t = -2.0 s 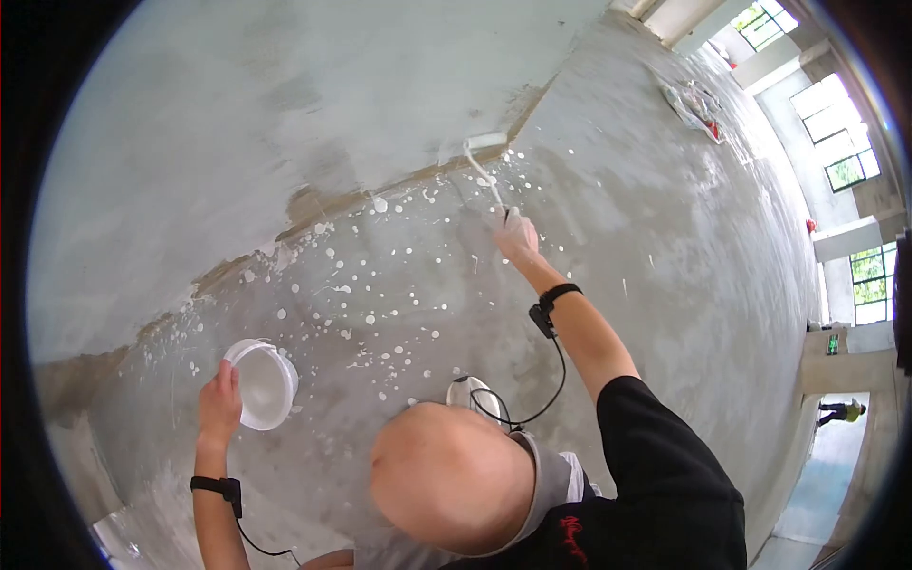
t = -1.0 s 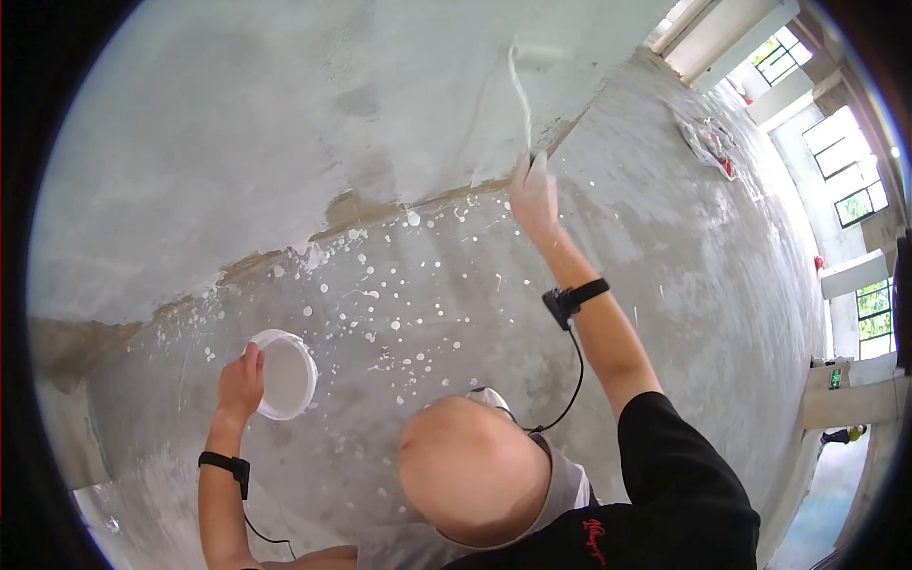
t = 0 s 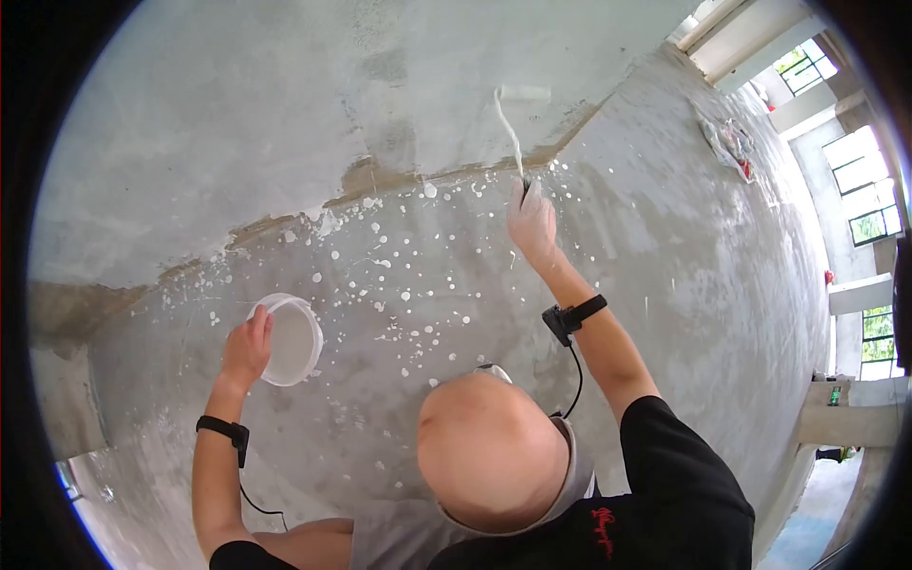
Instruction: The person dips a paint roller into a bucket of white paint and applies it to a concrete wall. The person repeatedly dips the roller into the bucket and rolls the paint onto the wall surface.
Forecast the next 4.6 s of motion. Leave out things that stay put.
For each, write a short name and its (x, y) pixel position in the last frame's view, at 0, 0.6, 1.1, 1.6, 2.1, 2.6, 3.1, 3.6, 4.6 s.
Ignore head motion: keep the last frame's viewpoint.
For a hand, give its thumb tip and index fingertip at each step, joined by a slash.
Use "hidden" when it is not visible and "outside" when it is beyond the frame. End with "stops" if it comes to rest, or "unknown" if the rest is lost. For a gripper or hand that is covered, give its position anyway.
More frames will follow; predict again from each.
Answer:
small paint roller: (510, 131) (478, 79) (468, 185) (487, 76) (497, 56) (491, 210) (537, 158) (535, 184) (577, 158)
left hand: (269, 319)/(263, 320) (267, 323)/(261, 325) (270, 325)/(264, 326) (272, 324)/(267, 325) (270, 324)/(266, 326) (272, 326)/(267, 331) (276, 328)/(271, 333) (278, 332)/(273, 339) (267, 319)/(264, 328)
right hand: (516, 185)/(524, 194) (481, 140)/(494, 150) (481, 224)/(492, 234) (486, 143)/(494, 150) (496, 99)/(480, 128) (497, 231)/(503, 257) (543, 197)/(539, 217) (548, 210)/(551, 232) (588, 191)/(593, 216)

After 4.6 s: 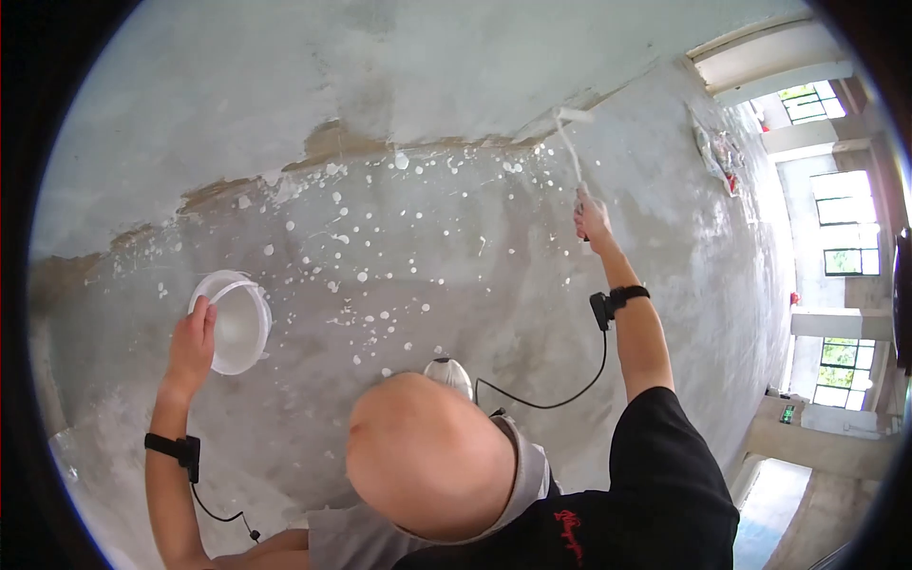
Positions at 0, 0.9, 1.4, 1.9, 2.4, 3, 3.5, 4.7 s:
small paint roller: (571, 150) (597, 142) (573, 146) (533, 178) (631, 118) (737, 14) (529, 144) (359, 190)
white plastic paint bucket: (231, 322) (237, 321) (235, 321) (239, 320) (237, 320) (228, 325) (227, 326) (217, 336)
left hand: (210, 308)/(208, 316) (207, 290)/(206, 299) (207, 293)/(205, 300) (210, 291)/(207, 301) (210, 283)/(206, 291) (205, 290)/(201, 296) (208, 295)/(206, 299) (210, 334)/(205, 334)
right hand: (577, 187)/(578, 214) (603, 180)/(600, 203) (577, 177)/(571, 205) (541, 197)/(546, 221) (636, 160)/(630, 191) (718, 59)/(695, 77) (530, 178)/(522, 207) (368, 222)/(366, 249)

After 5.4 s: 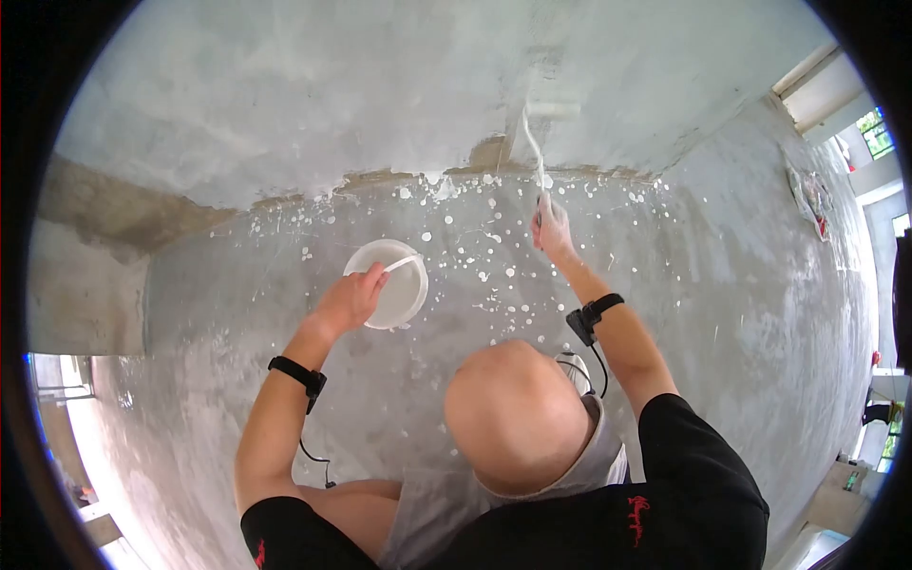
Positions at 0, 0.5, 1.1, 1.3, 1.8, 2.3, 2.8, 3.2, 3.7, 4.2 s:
small paint roller: (536, 148) (539, 173) (535, 38) (538, 145) (602, 158) (624, 120) (595, 191) (638, 94) hidden (716, 7)
white plastic paint bucket: (386, 284) (390, 283) (389, 284) (391, 285) (395, 284) (397, 285) (396, 285) (392, 287) (379, 295) (364, 296)
left hand: (383, 277)/(376, 278) (386, 273)/(379, 275) (384, 273)/(377, 275) (385, 275)/(378, 277) (392, 276)/(383, 277) (387, 267)/(379, 269) (386, 272)/(377, 273) (393, 280)/(382, 275) (387, 310)/(374, 308) (367, 308)/(362, 313)
right hand: (545, 193)/(536, 217) (545, 213)/(541, 229) (542, 100)/(537, 128) (550, 189)/(541, 214) (606, 196)/(595, 218) (627, 163)/(612, 186) (602, 218)/(594, 242) (645, 143)/(632, 166) unknown

